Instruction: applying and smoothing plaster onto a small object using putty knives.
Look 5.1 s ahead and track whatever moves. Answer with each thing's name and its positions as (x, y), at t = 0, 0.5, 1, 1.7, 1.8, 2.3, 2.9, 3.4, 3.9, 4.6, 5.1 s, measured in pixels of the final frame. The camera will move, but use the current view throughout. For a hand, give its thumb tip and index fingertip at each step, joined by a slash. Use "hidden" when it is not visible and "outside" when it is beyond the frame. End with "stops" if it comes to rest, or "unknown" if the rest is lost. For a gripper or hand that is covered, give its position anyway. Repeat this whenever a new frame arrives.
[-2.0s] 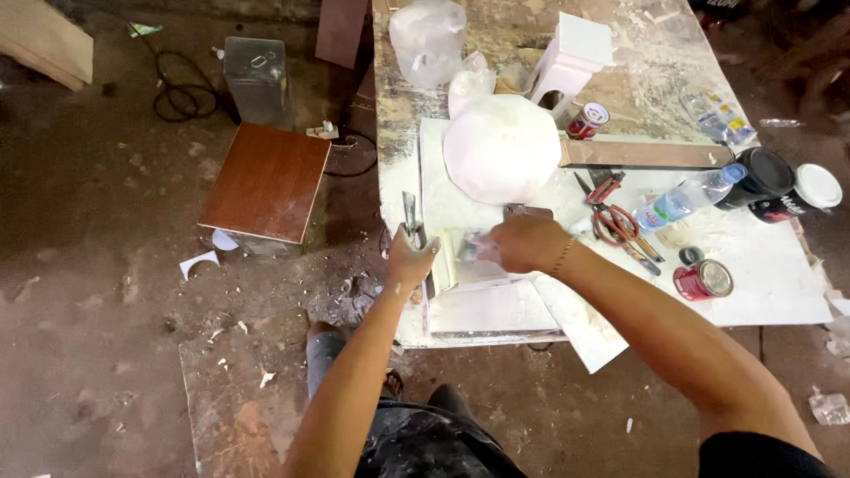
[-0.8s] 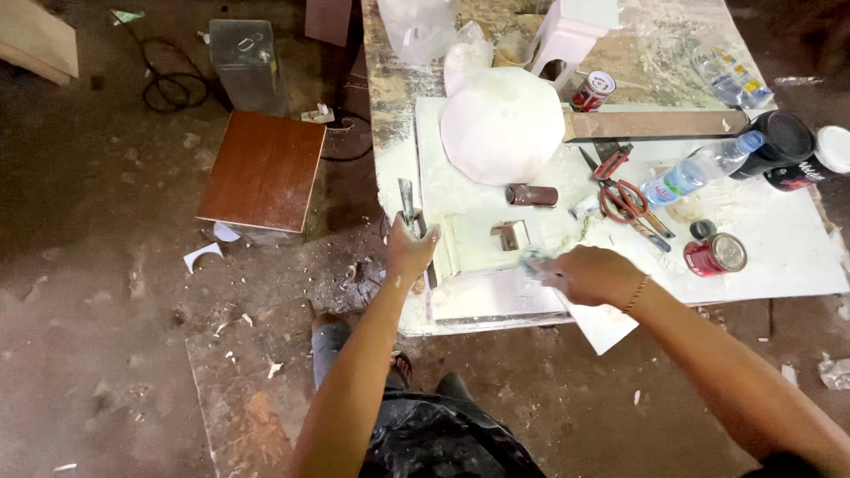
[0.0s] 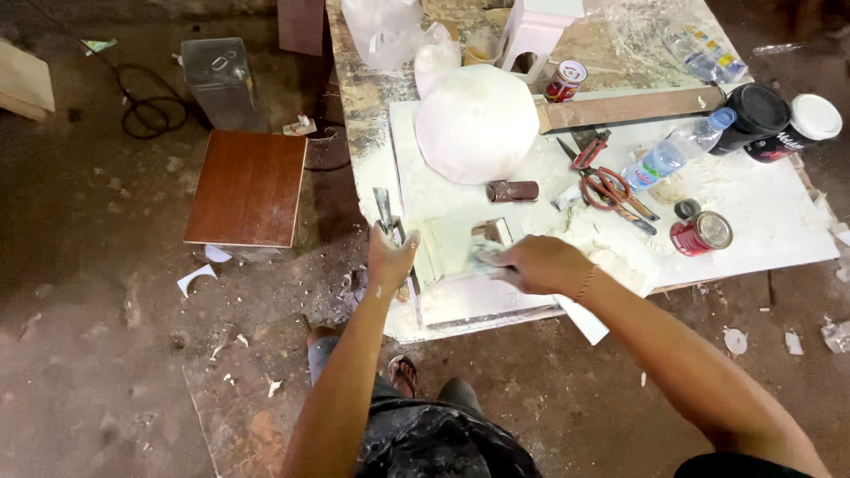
putty knife with green handle: (505, 263) (556, 273) (545, 256) (504, 270) (477, 256) (462, 244) (490, 312) (489, 280) (516, 290) (497, 302) (499, 271)
right hand: (489, 274)/(484, 266) (538, 277)/(531, 252) (530, 267)/(534, 266) (495, 282)/(485, 259) (466, 268)/(466, 257) (451, 261)/(450, 257) (472, 308)/(473, 309) (476, 285)/(481, 266) (495, 301)/(495, 287) (474, 300)/(475, 273) (482, 269)/(483, 245)

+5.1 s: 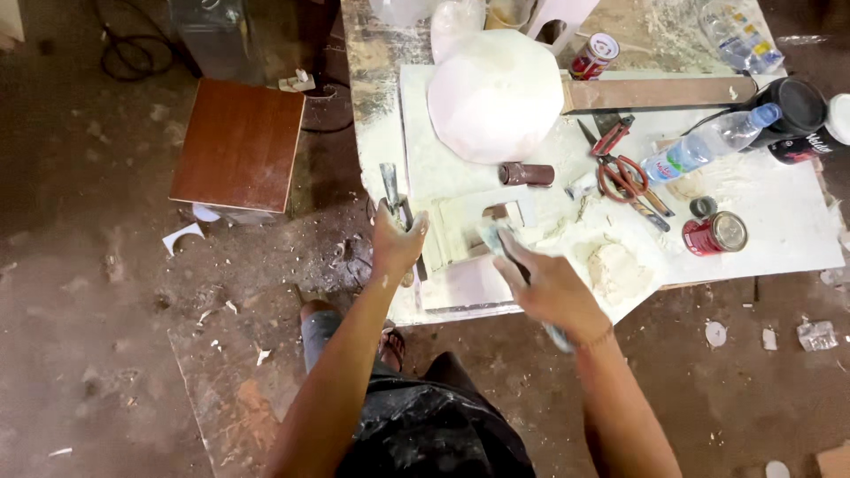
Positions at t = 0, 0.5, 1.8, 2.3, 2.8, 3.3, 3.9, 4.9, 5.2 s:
putty knife with green handle: (515, 266) (500, 260) (561, 232) (481, 204) (502, 182) (505, 173) (470, 201) (490, 184) (536, 181)
right hand: (498, 262)/(499, 235) (484, 260)/(483, 254) (540, 248)/(540, 239) (473, 215)/(463, 204) (489, 200)/(484, 190) (490, 191)/(493, 177) (477, 208)/(469, 207) (494, 179)/(507, 177) (520, 194)/(521, 187)

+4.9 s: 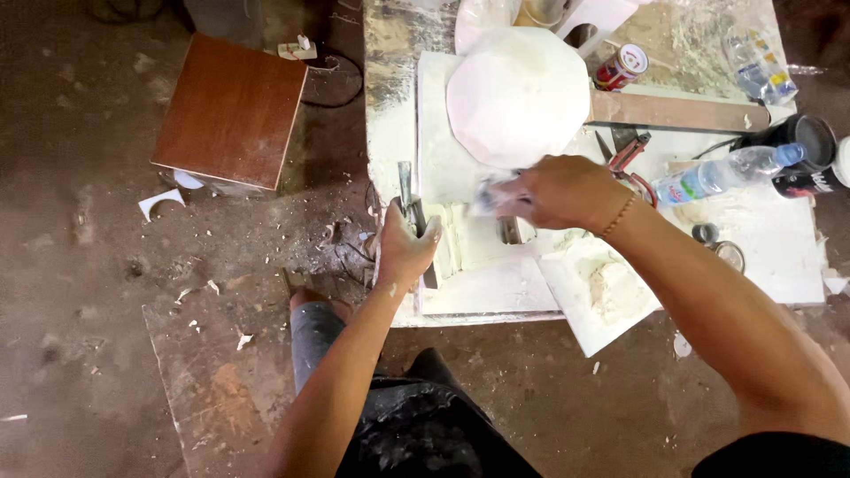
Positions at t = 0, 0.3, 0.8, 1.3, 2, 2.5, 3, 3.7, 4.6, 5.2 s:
small white model tower with arched windows: (483, 236) (485, 236) (489, 237) (489, 235) (484, 239) (485, 239) (483, 238) (465, 240) (481, 236) (483, 237)
putty knife with green handle: (511, 198) (559, 201) (561, 232) (553, 239) (512, 292) (502, 283) (521, 292) (506, 228) (493, 259) (529, 310)
left hand: (436, 226)/(415, 209) (435, 227)/(414, 211) (436, 223)/(414, 208) (436, 226)/(413, 209) (432, 229)/(406, 209) (440, 221)/(388, 197) (436, 219)/(380, 200) (427, 226)/(404, 209) (437, 226)/(399, 204) (437, 219)/(388, 202)
right hand: (518, 194)/(529, 192) (542, 212)/(542, 204) (568, 235)/(557, 235) (560, 249)/(555, 249) (508, 308)/(500, 291) (521, 309)/(491, 265) (538, 307)/(510, 284) (505, 253)/(510, 250) (494, 277)/(494, 273) (519, 306)/(521, 273)

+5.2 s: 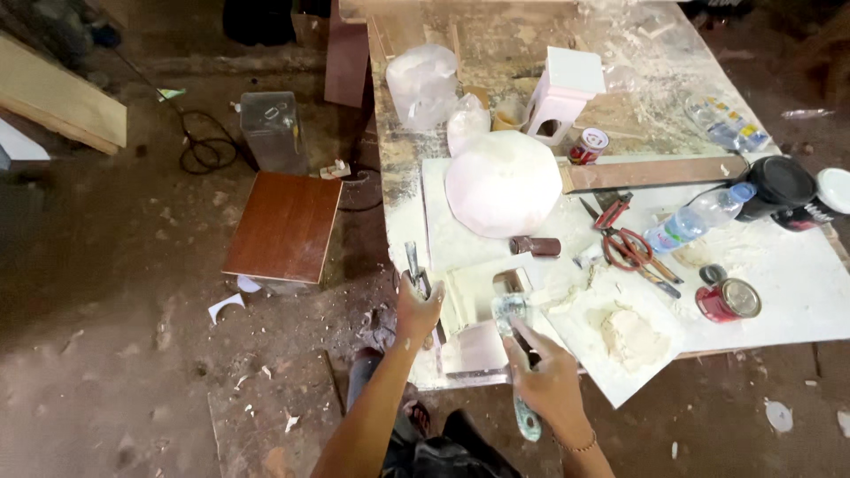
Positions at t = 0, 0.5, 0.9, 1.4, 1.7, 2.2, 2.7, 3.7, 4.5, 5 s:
putty knife with green handle: (519, 348) (482, 310) (494, 358) (492, 345) (477, 305) (487, 319) (544, 360) (622, 448) (549, 327) (567, 286)
metal putty knife with dark handle: (417, 274) (426, 289) (419, 286) (420, 293) (421, 292) (420, 295) (417, 283) outside (420, 359) (421, 330)
left hand: (441, 283)/(402, 276) (448, 291)/(411, 290) (441, 290)/(418, 261) (441, 296)/(424, 275) (441, 296)/(424, 272) (441, 298)/(420, 273) (431, 284)/(417, 271) outside (439, 379)/(450, 393) (457, 327)/(432, 322)
right hand: (508, 344)/(510, 317) (467, 299)/(467, 285) (476, 340)/(475, 331) (471, 325)/(473, 324) (462, 290)/(463, 290) (470, 307)/(470, 300) (512, 360)/(528, 330) (624, 456)/(584, 438) (533, 326)/(521, 347) (563, 290)/(537, 279)

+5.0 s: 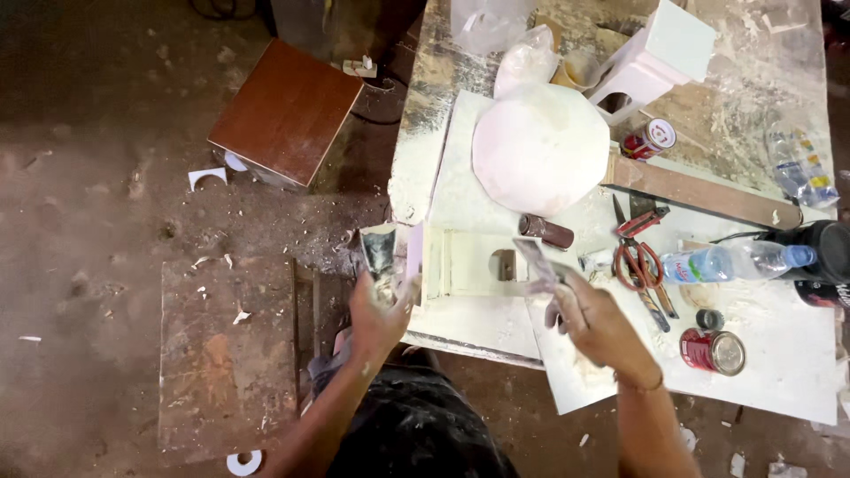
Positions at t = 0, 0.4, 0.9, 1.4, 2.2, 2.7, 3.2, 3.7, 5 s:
small white model tower with arched windows: (478, 264) (484, 265) (489, 281) (485, 286) (485, 284) (488, 279) (486, 281) (485, 277) (483, 273)
putty knife with green handle: (559, 284) (536, 199) (487, 197) (476, 209) (517, 223) (541, 230) (504, 240) (503, 233) (522, 236)
metal putty knife with dark handle: (384, 276) (410, 252) (422, 294) (418, 300) (414, 301) (419, 292) stops
left hand: (423, 285)/(399, 271) (439, 255)/(405, 249) (436, 288)/(424, 274) (437, 290)/(423, 274) (436, 284)/(424, 267) stops
right hand: (554, 288)/(529, 264) (531, 204)/(510, 203) (491, 216)/(468, 222) (484, 230)/(471, 240) (519, 243)/(505, 239) (533, 242)/(502, 220) (515, 249)/(495, 237) (499, 241)/(475, 238) (505, 251)/(491, 248)

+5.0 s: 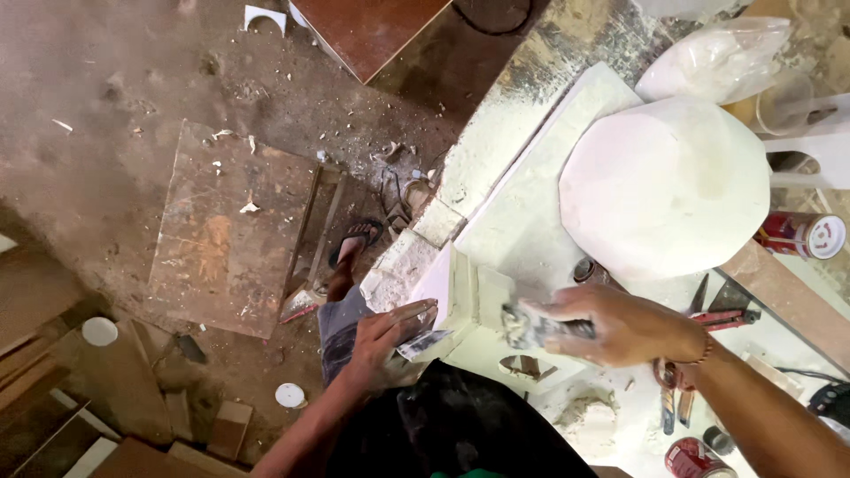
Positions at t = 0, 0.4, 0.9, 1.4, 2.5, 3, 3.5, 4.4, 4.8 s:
putty knife with green handle: (563, 328) (534, 321) (526, 315) (546, 297) (538, 230) (528, 269) (555, 277) (544, 309) (525, 262)
metal putty knife with dark handle: (409, 351) (410, 346) (411, 348) (410, 355) (412, 354) (412, 339) (411, 341) (412, 337) (404, 371)
left hand: (439, 340)/(433, 315) (439, 343)/(435, 315) (439, 353)/(433, 318) (432, 350)/(429, 318) (429, 341)/(428, 323) (434, 339)/(433, 316) (433, 341)/(430, 315) (432, 330)/(428, 311) (420, 368)/(425, 331)
right hand: (533, 340)/(521, 315) (519, 335)/(505, 303) (514, 328)/(505, 298) (523, 311)/(514, 280) (507, 255)/(512, 230) (515, 277)/(509, 255) (541, 299)/(537, 279) (529, 318)/(519, 300) (512, 275)/(504, 254)

